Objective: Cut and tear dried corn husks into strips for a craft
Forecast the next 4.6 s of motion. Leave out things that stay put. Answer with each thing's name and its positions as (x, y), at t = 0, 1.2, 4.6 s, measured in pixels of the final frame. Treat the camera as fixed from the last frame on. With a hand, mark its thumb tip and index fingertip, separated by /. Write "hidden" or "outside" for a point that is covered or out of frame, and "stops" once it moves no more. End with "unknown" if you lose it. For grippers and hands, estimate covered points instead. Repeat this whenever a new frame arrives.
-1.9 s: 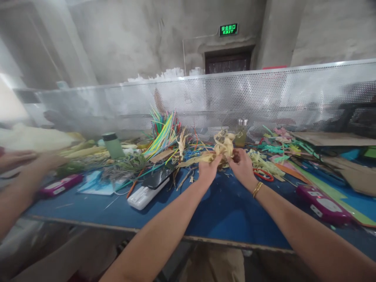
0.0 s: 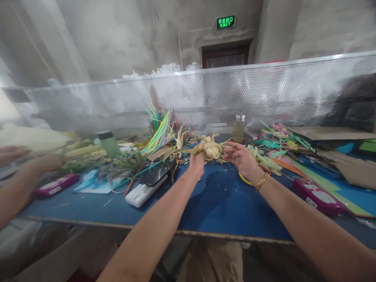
bundle of dried corn husks: (210, 148) (218, 160) hidden
left hand: (209, 149)/(206, 147) (224, 165)/(220, 157) (183, 144)/(187, 139)
right hand: (232, 154)/(227, 144) (222, 158)/(224, 161) unknown

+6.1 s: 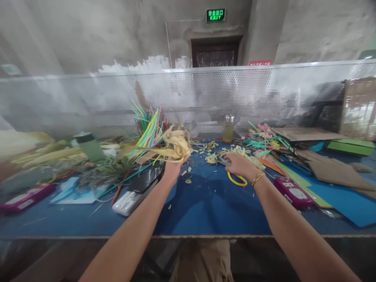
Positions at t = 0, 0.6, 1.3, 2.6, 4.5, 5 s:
bundle of dried corn husks: (177, 144) (170, 143) hidden (204, 175) stops
corn husk flower sprigs: hidden hidden hidden (201, 144) (211, 131) (197, 139)
left hand: (189, 156)/(185, 153) (182, 154)/(177, 152) unknown
right hand: (225, 170)/(222, 162) (233, 176)/(233, 166) (226, 149)/(224, 150) (207, 146)/(210, 149) (213, 136)/(214, 139) (201, 145)/(204, 150)

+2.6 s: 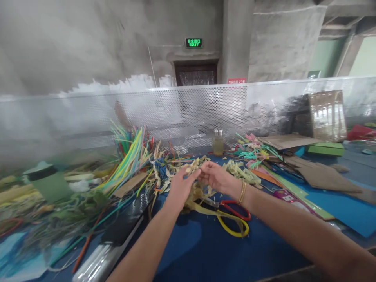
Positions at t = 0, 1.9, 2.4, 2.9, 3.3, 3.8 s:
corn husk flower sprigs: (194, 166) (202, 147) (189, 161) (189, 165) stops
left hand: (198, 170)/(196, 168) (168, 167)/(168, 163) (195, 170)/(193, 169) (194, 171)/(193, 172) (193, 171)/(191, 170) (196, 173)/(194, 172)
right hand: (202, 169)/(205, 170) (205, 152)/(206, 155) (194, 167)/(198, 172) (194, 175)/(195, 175) stops

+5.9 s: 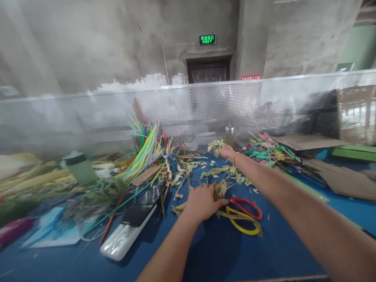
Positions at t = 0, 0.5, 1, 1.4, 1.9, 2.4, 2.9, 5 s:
corn husk flower sprigs: (216, 146) (213, 151) (212, 155) stops
pile of pale husk strips: (238, 175) (238, 175) (238, 175) (238, 175) (238, 175) (238, 175) (243, 175) (182, 170)
left hand: (228, 201)/(217, 185) (226, 204)/(219, 185) (225, 204)/(220, 186) (225, 205)/(220, 187) (224, 210)/(222, 188) (214, 201)/(223, 193) (206, 196)/(215, 190) (215, 201)/(222, 195)

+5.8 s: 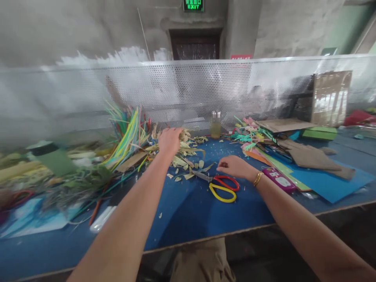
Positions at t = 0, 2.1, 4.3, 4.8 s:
bundle of dried corn husks: (183, 141) (171, 151) stops
red and yellow scissors: (219, 185) hidden (239, 165) (239, 165)
left hand: (179, 139)/(183, 129) (196, 164)/(194, 163) (205, 173)/(205, 172) (188, 162)/(187, 159)

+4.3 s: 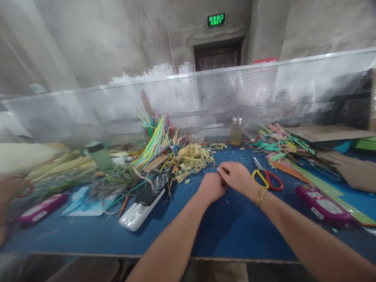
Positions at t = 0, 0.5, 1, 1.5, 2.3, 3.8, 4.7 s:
left hand: (225, 181)/(225, 181) (207, 168)/(206, 165) (213, 174)/(215, 174) (208, 156)/(213, 148) (196, 167)/(196, 164) stops
right hand: (219, 170)/(220, 176) (222, 175)/(223, 180) (223, 175)/(224, 180) (224, 171)/(227, 177) (221, 177)/(222, 182) (219, 180)/(221, 184) (219, 180)/(221, 184)

